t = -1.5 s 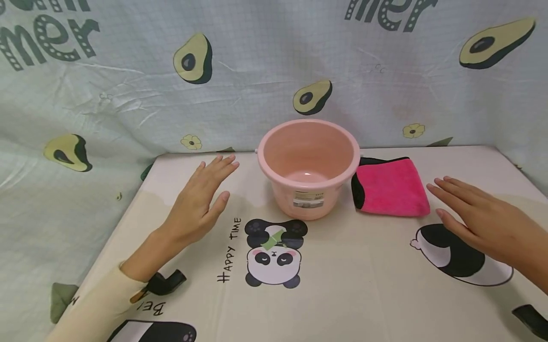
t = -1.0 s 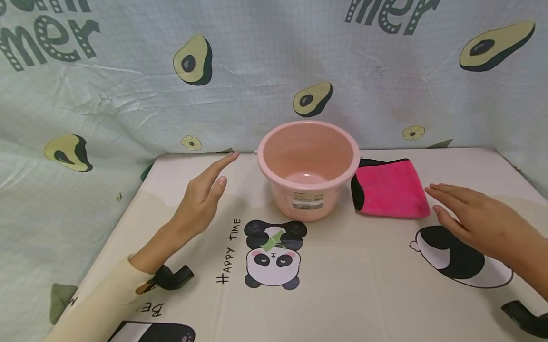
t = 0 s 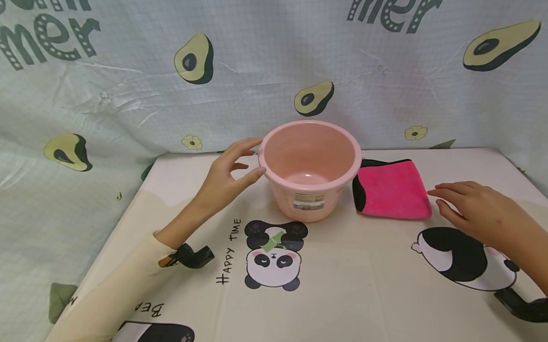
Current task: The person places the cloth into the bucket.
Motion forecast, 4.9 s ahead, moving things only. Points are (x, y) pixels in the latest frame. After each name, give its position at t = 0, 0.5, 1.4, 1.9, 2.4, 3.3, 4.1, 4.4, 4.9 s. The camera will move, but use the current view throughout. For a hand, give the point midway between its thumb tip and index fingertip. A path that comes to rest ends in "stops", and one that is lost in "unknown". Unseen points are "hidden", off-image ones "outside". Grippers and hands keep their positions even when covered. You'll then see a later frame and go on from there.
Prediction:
left hand: (260, 155) (265, 152) (273, 151) (271, 152) stops
right hand: (430, 202) (434, 193) (417, 183) (405, 184) (404, 187) (401, 186) (402, 174) (398, 178) (397, 178)

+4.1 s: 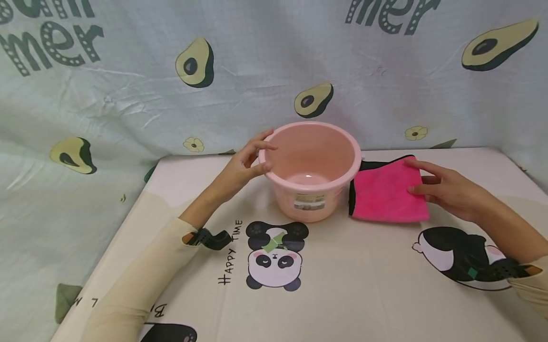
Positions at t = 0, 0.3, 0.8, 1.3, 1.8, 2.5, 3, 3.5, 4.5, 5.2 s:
pink cloth with black trim: (390, 191) (389, 192) (388, 189) (389, 183) (394, 177) (410, 169) (413, 155) (423, 142) (404, 113) (380, 116)
right hand: (403, 175) (398, 179) (397, 179) (400, 171) (404, 167) (423, 158) (429, 146) (442, 127) (431, 90) (401, 98)

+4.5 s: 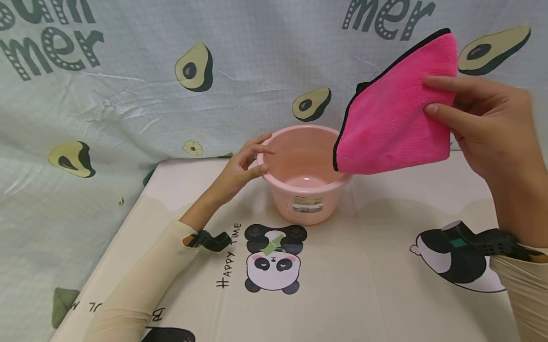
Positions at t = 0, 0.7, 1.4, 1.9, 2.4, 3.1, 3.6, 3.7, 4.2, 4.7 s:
pink cloth with black trim: (399, 116) (376, 120) (361, 116) (349, 117) (349, 119) (343, 134) (335, 146) (332, 144) (312, 156) (308, 159)
right hand: (426, 94) (397, 101) (378, 99) (359, 98) (355, 102) (344, 119) (328, 130) (322, 127) (299, 136) (295, 143)

